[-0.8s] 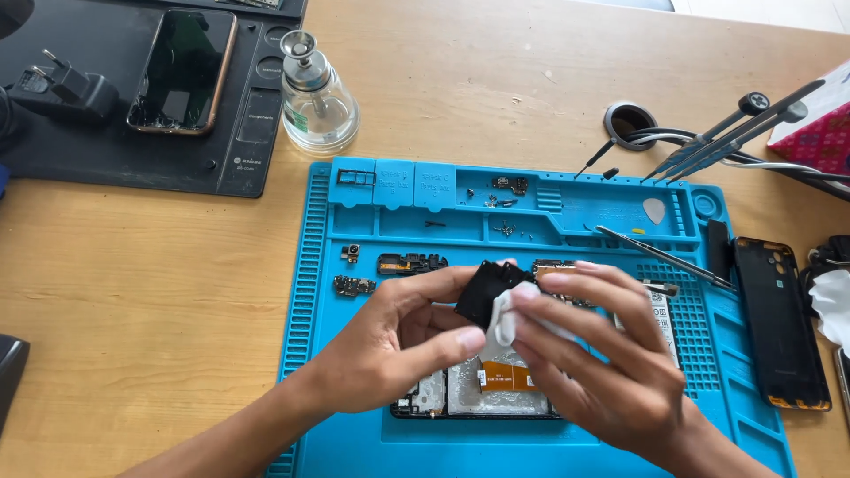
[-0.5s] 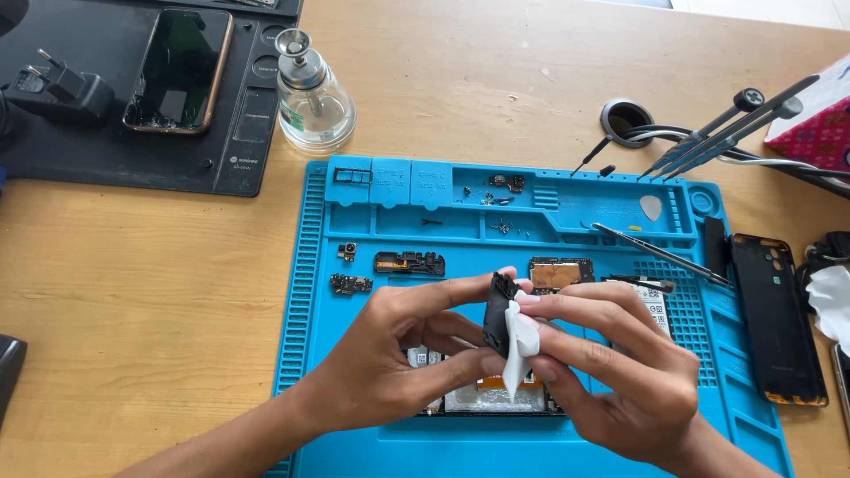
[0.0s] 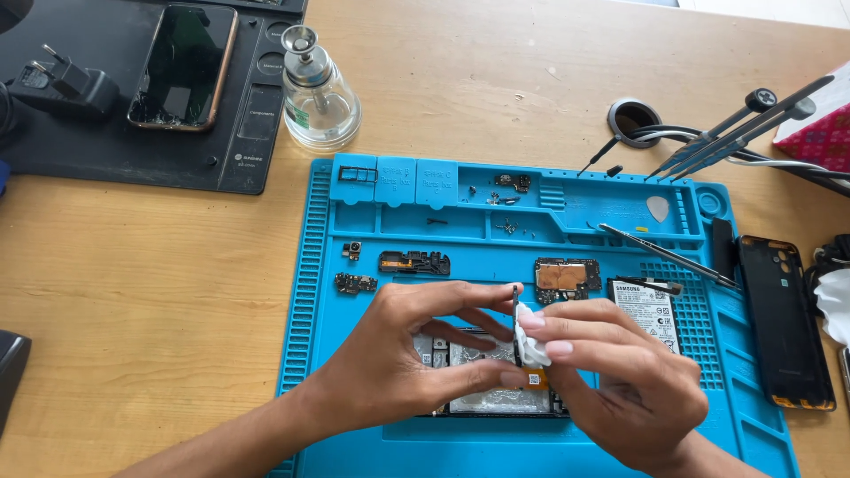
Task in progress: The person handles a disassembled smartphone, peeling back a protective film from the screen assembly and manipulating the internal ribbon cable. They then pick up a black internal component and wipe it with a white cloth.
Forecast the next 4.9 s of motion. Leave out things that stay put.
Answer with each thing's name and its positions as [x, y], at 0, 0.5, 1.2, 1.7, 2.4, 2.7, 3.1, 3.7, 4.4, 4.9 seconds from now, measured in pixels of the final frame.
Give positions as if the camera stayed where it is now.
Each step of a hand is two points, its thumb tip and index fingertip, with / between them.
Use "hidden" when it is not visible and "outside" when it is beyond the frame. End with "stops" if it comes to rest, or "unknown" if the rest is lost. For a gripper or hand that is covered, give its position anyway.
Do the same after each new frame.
black plastic phone component: [515, 329] [508, 320] [483, 307] [475, 298] [478, 299] [478, 302] [479, 303] stops
white cleaning cloth: [530, 340] [520, 331] [569, 325] [590, 309] [580, 306] [582, 297] [584, 305] [587, 303] stops
left hand: [514, 381]/[519, 293] [504, 354]/[522, 283] [469, 331]/[507, 274] [459, 311]/[497, 262] [461, 315]/[499, 264] [462, 317]/[500, 265] [465, 317]/[499, 266] [466, 320]/[500, 270] stops
right hand: [535, 360]/[550, 349] [532, 353]/[540, 343] [589, 334]/[612, 316] [589, 301]/[608, 285] [569, 305]/[574, 263] [574, 296]/[578, 272] [565, 302]/[576, 275] [568, 295]/[570, 280] [559, 295]/[565, 274] [565, 293]/[574, 278]

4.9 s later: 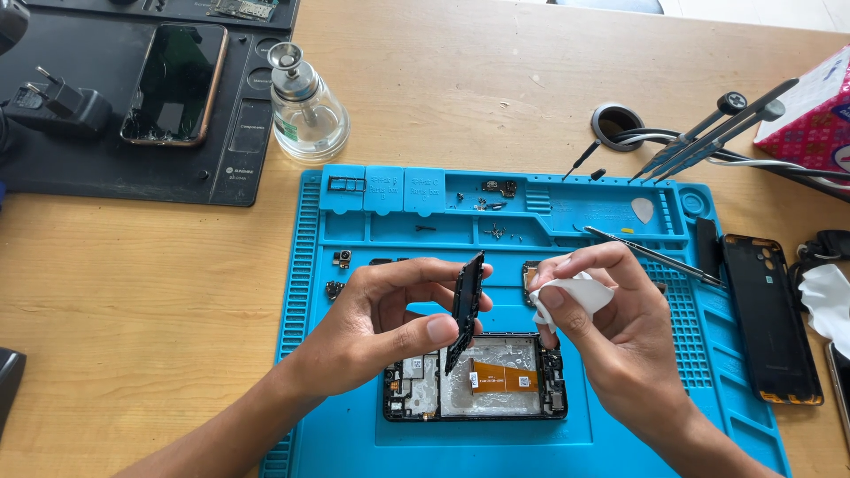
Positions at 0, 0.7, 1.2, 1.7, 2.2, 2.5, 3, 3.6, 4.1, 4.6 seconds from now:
black plastic phone component: [466, 309] [467, 309] [467, 309] [468, 310] [477, 329] [506, 364] [480, 323] [462, 306] [479, 308] [482, 292]
white cleaning cloth: [570, 299] [564, 295] [563, 298] [561, 301] [543, 346] [569, 336] [516, 374] [497, 384] [539, 329] [502, 309]
left hand: [451, 326]/[486, 273] [450, 326]/[485, 274] [450, 326]/[485, 274] [452, 325]/[484, 275] [474, 353]/[496, 281] [504, 412]/[522, 318] [488, 377]/[489, 280] [467, 328]/[439, 266] [468, 312]/[466, 286] [475, 350]/[488, 258]
right hand: [548, 294]/[556, 279] [539, 298]/[553, 264] [542, 299]/[559, 266] [541, 302]/[554, 272] [522, 349]/[529, 326] [545, 341]/[572, 329] [540, 386]/[520, 364] [503, 386]/[500, 362] [537, 340]/[553, 319] [491, 378]/[488, 314]

